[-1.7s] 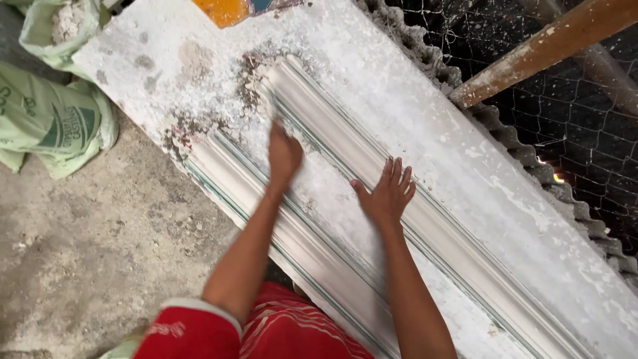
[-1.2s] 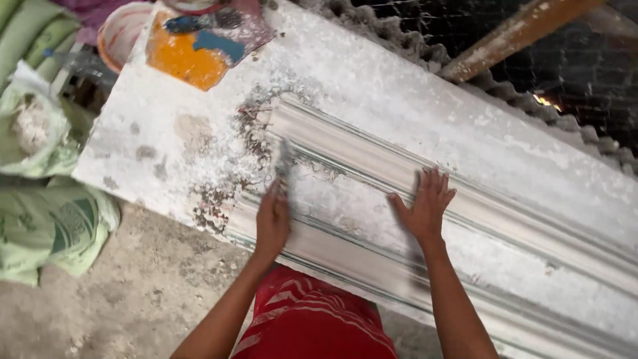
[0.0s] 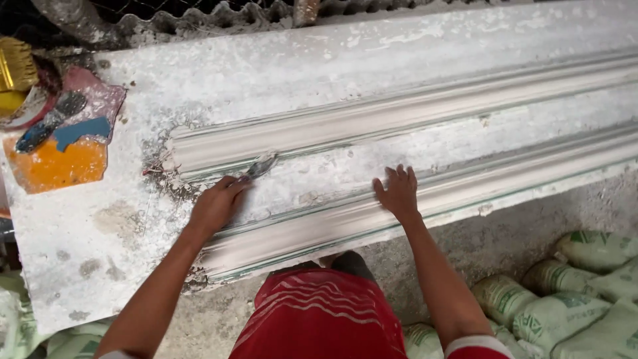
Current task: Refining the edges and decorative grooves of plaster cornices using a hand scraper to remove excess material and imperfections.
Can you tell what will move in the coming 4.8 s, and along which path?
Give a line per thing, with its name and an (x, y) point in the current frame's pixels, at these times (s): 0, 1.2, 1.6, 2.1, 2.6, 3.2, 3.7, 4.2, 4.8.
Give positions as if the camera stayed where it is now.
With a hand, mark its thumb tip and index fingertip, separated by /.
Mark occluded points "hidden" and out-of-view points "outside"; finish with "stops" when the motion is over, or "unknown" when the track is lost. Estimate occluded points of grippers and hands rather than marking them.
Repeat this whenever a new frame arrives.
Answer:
metal hand scraper with purple handle: (254, 172) (421, 134) (521, 115) (542, 110) (637, 89) outside outside outside outside
left hand: (240, 195)/(250, 186) (412, 148)/(413, 148) (520, 123)/(510, 123) (537, 121)/(534, 117) (632, 101)/(631, 96) outside outside outside outside
right hand: (375, 181)/(387, 168) (421, 182)/(418, 169) (530, 180)/(526, 170) (586, 160)/(581, 150) outside outside outside outside outside

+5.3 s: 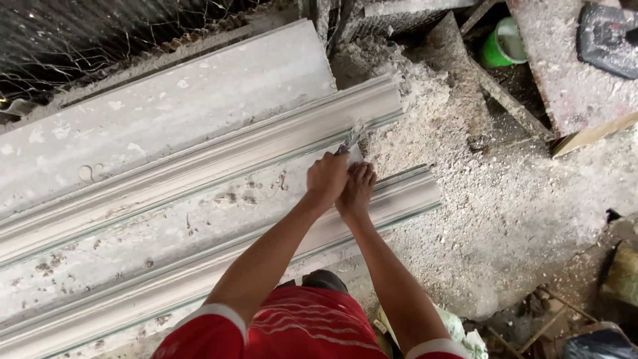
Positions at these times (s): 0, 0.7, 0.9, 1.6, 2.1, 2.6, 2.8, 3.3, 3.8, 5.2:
metal hand scraper with purple handle: (348, 146) (383, 130) (383, 134) (334, 37) (312, 62) (337, 53) (321, 67) (130, 192) outside outside
left hand: (344, 174)/(345, 163) (381, 149)/(380, 147) (383, 154)/(382, 151) (329, 50)/(331, 44) (292, 70)/(288, 79) (335, 50)/(336, 58) (309, 71)/(312, 74) (139, 210)/(128, 197) outside outside
right hand: (342, 184)/(357, 166) (352, 196)/(370, 175) (352, 195)/(370, 173) (334, 186)/(359, 166) (334, 181)/(358, 163) (337, 184)/(361, 167) (337, 185)/(360, 168) (334, 177)/(356, 169) (214, 249)/(215, 236) outside

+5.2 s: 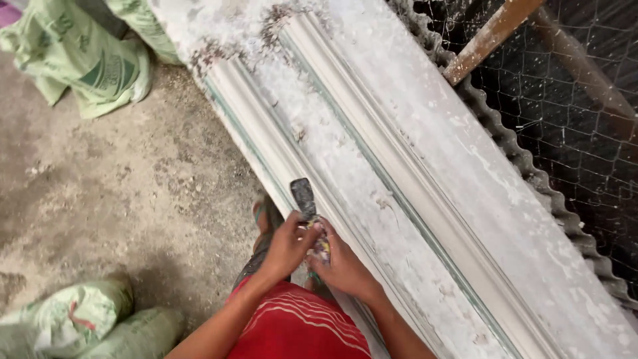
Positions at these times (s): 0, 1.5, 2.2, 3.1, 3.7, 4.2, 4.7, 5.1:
metal hand scraper with purple handle: (308, 214) (339, 27) outside (347, 57) (338, 43) (385, 108) (389, 120) (411, 155)
left hand: (319, 226)/(312, 222) (320, 40)/(325, 42) outside/(337, 14) (338, 52)/(344, 54) (331, 31)/(337, 39) (381, 99)/(381, 103) (383, 109)/(385, 114) (408, 150)/(406, 148)
right hand: (307, 259)/(319, 219) (347, 30)/(343, 34) (318, 55)/(321, 68) (352, 165)/(376, 180) (351, 169)/(374, 189) (351, 165)/(376, 180) (349, 174)/(376, 185) (364, 181)/(381, 191)

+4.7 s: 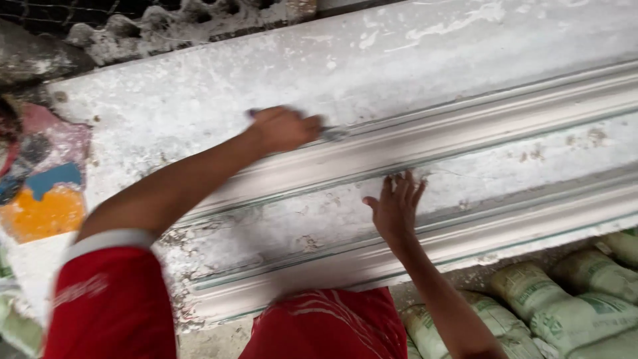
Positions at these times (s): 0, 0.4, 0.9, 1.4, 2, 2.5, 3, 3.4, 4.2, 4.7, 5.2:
metal hand scraper with purple handle: (324, 132) (370, 115) (549, 74) (574, 76) outside outside outside outside outside outside outside
left hand: (308, 135)/(313, 132) (366, 120)/(356, 114) (543, 84)/(536, 75) (573, 89)/(560, 75) outside outside outside outside outside outside outside
right hand: (364, 199)/(389, 176) (387, 199)/(402, 179) (607, 142)/(630, 129) outside outside outside outside outside outside outside outside

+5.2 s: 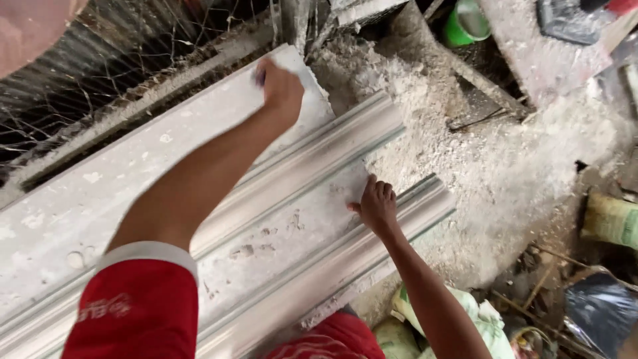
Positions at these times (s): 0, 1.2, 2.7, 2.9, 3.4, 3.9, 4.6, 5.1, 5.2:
metal hand scraper with purple handle: (267, 80) (173, 276) outside outside outside outside outside outside outside
left hand: (277, 94)/(279, 99) (187, 288)/(186, 304) outside outside outside outside outside outside outside
right hand: (348, 205)/(374, 174) (349, 199)/(376, 175) outside outside outside outside outside outside outside

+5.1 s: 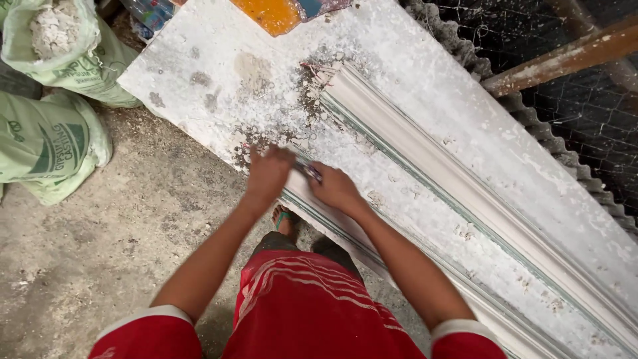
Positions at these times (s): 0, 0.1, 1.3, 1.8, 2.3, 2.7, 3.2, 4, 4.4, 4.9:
metal hand scraper with purple handle: (307, 168) (301, 164) (308, 158) (299, 160) (316, 190) (334, 179) (385, 209) (403, 239) (373, 204) (446, 256)
left hand: (282, 169)/(292, 164) (277, 160)/(284, 154) (298, 188)/(295, 166) (296, 187)/(294, 168) (323, 210)/(325, 206) (324, 181)/(319, 174) (375, 208)/(379, 207) (381, 229)/(393, 241) (348, 190)/(360, 197) (436, 257)/(438, 255)
right hand: (308, 180)/(306, 166) (304, 176)/(301, 162) (310, 167)/(310, 165) (298, 170)/(302, 163) (332, 245)/(339, 214) (407, 285)/(435, 286) (407, 261)/(435, 285) stops

